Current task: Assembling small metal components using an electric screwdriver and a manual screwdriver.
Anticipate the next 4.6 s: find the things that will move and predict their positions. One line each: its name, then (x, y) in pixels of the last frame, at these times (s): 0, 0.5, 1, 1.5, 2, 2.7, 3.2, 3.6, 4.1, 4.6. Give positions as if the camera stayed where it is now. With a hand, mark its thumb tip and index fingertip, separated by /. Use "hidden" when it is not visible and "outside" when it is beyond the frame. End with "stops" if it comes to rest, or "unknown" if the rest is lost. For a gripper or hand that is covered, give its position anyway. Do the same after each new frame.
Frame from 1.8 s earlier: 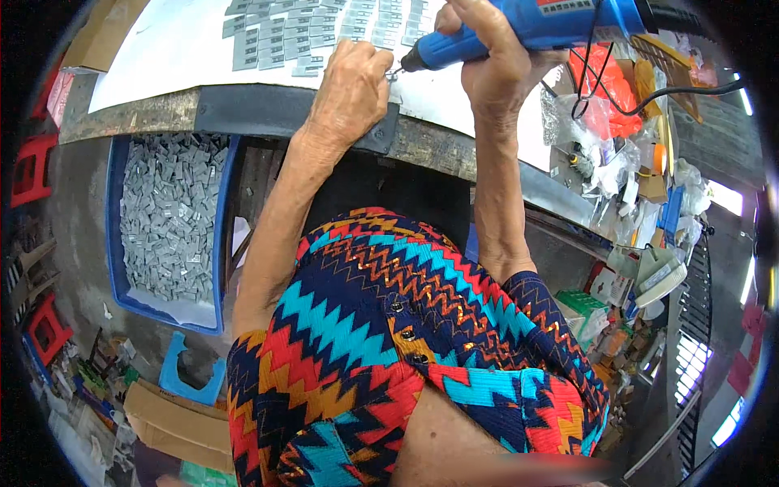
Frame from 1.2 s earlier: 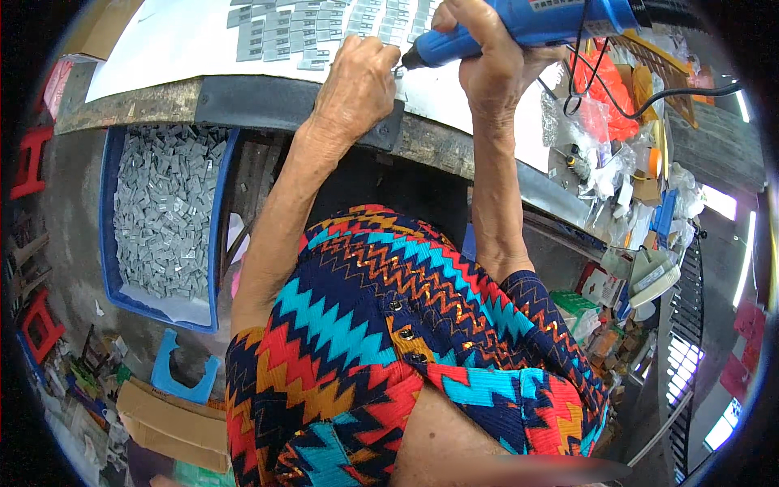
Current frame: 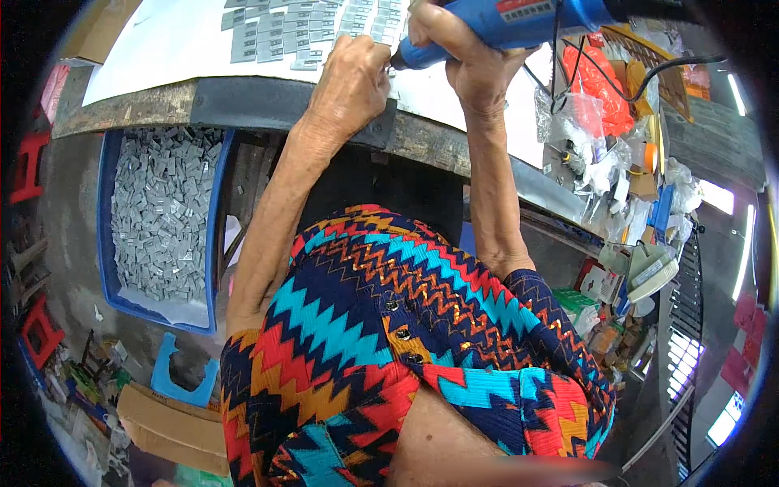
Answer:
blue electric screwdriver: (505, 23) (516, 60) (634, 123) (603, 83) (578, 56) (577, 93) (581, 96) stops
left hand: (378, 72)/(383, 63) (386, 77)/(390, 72) (383, 76)/(381, 71) (460, 110)/(463, 102) (425, 91)/(428, 78) (411, 74)/(403, 64) (409, 75)/(403, 67) (409, 76)/(405, 66) (407, 78)/(407, 70) (408, 81)/(409, 73)
right hand: (418, 8)/(435, 2) (398, 66)/(419, 31) (614, 90)/(625, 67) (576, 45)/(592, 42) (547, 20)/(559, 16) (570, 70)/(575, 48) (576, 74)/(579, 54) (586, 82)/(585, 61) (584, 78)/(582, 58) (582, 74)/(577, 52)

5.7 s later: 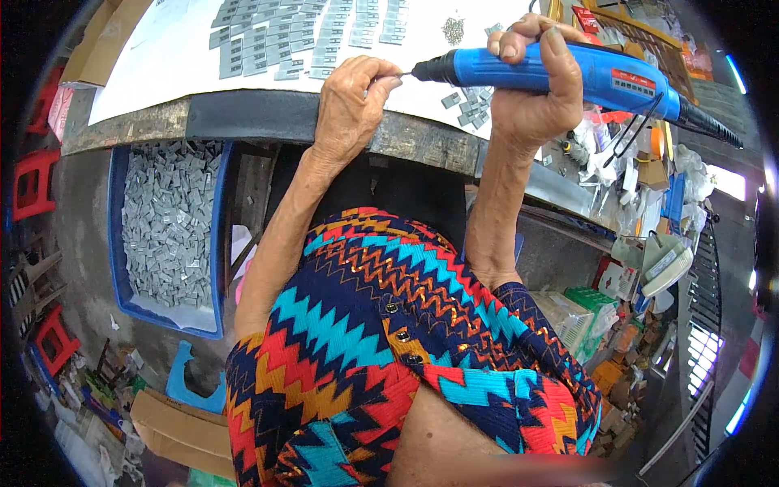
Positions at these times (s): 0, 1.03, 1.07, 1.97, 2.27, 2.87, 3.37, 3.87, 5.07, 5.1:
blue electric screwdriver: (565, 72) (569, 73) (567, 73) (565, 71) (562, 71) (562, 68) (529, 31) (549, 45) (560, 63) (560, 64)
left hand: (392, 80)/(393, 75) (397, 84)/(396, 69) (396, 84)/(395, 69) (397, 84)/(393, 79) (398, 84)/(394, 79) (380, 83)/(380, 69) (366, 85)/(374, 76) (359, 52)/(366, 39) (361, 65)/(365, 55) (362, 66)/(365, 56)
right hand: (557, 50)/(551, 28) (555, 49)/(563, 21) (555, 49)/(562, 21) (546, 40)/(556, 17) (542, 41)/(552, 18) (538, 36)/(552, 15) outside (512, 16)/(530, 2) (527, 37)/(526, 17) (526, 37)/(525, 14)

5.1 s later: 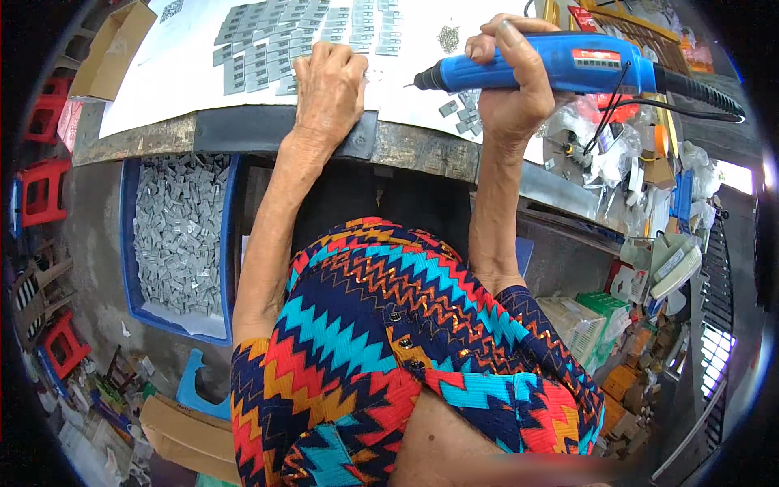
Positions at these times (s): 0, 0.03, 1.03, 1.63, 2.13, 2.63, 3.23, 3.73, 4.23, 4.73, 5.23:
blue electric screwdriver: (548, 65) (548, 65) (469, 13) (462, 15) (464, 20) (468, 21) (458, 21) (443, 15) (437, 15) (460, 37) (611, 119)
left hand: (360, 78)/(364, 67) (361, 79)/(364, 69) (368, 90)/(367, 83) stops
right hand: (513, 41)/(512, 20) (512, 41)/(510, 18) (405, 2)/outside (396, 8)/outside (395, 13)/(407, 1) (404, 14)/(415, 0) (382, 17)/(400, 4) (371, 13)/outside (363, 21)/(373, 12) (375, 44)/(400, 14) (600, 89)/(613, 50)

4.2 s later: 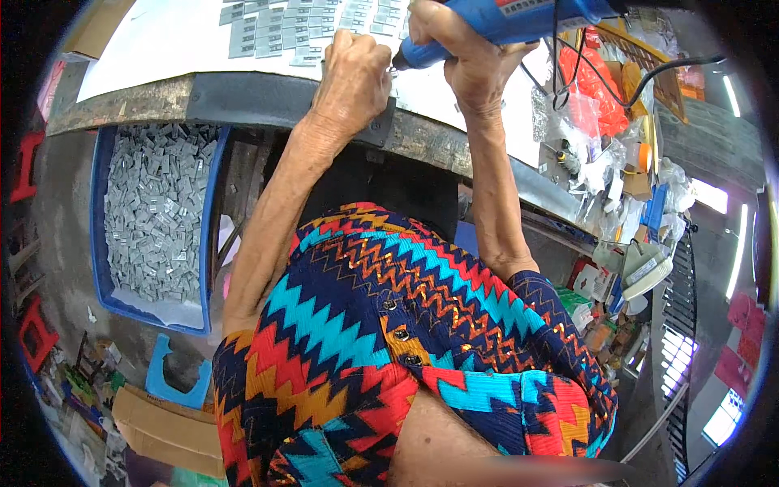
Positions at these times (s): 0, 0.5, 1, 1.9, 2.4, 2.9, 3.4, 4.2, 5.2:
blue electric screwdriver: (499, 18) (519, 46) (635, 154) (612, 192) (602, 161) (554, 44) (547, 37) (583, 78) (578, 79)
left hand: (381, 71)/(384, 65) (383, 74)/(384, 67) (382, 73)/(379, 66) (460, 110)/(459, 83) (447, 93)/(459, 79) (379, 78)/(389, 65) (381, 78)/(391, 65) (412, 67)/(400, 56) (406, 70)/(404, 64)
right hand: (419, 3)/outside (432, 31)/(465, 7) (631, 126)/(652, 98) (611, 180)/(627, 166) (598, 145)/(610, 121) (508, 14)/(527, 2) (497, 6)/outside (577, 50)/(584, 29) (565, 49)/(576, 29)

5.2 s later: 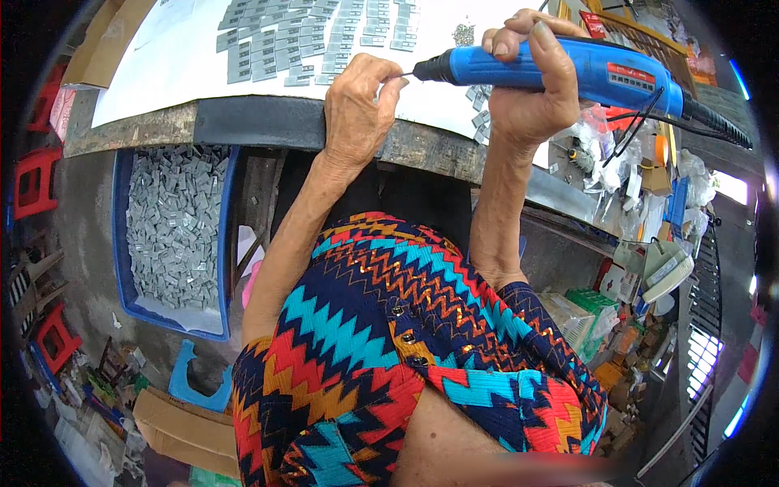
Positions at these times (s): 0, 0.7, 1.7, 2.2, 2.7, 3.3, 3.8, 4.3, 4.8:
blue electric screwdriver: (564, 71) (587, 101) (571, 55) (522, 9) (516, 7) (519, 14) (519, 16) (525, 20) (530, 23)
small gray metal plate: (402, 45) (407, 46) (401, 59) (405, 63) stops
left hand: (399, 80)/(397, 75) (395, 48)/(402, 38) (392, 56)/(396, 51) stops
right hand: (544, 40)/(555, 16) (573, 69)/(581, 55) (533, 20)/(546, 10) outside outside outside outside unknown

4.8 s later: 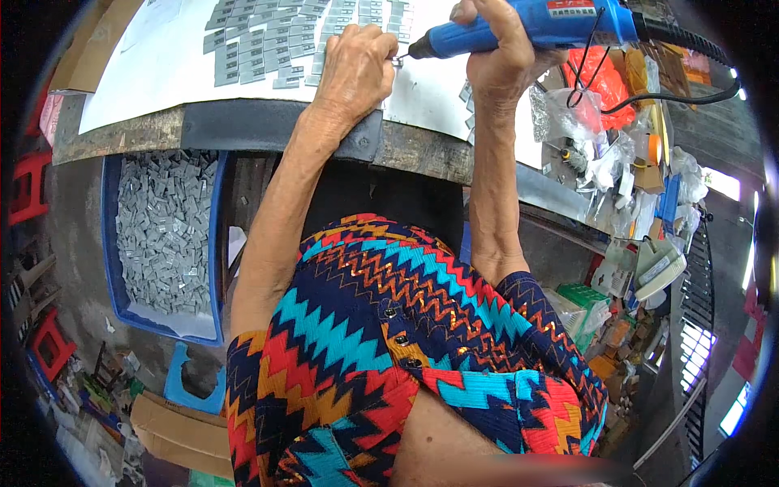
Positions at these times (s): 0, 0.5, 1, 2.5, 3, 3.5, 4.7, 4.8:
blue electric screwdriver: (531, 26) (528, 23) (497, 9) (481, 2) (488, 4) (480, 3) (623, 151) (616, 134)
left hand: (381, 59)/(390, 54) (383, 59)/(390, 54) (384, 58)/(389, 52) (383, 61)/(390, 53) (382, 65)/(389, 55) (383, 63)/(388, 51) (485, 82)/(488, 76) (480, 88)/(483, 81)
right hand: outside outside outside outside outside outside (587, 121)/(617, 88) (577, 112)/(601, 81)

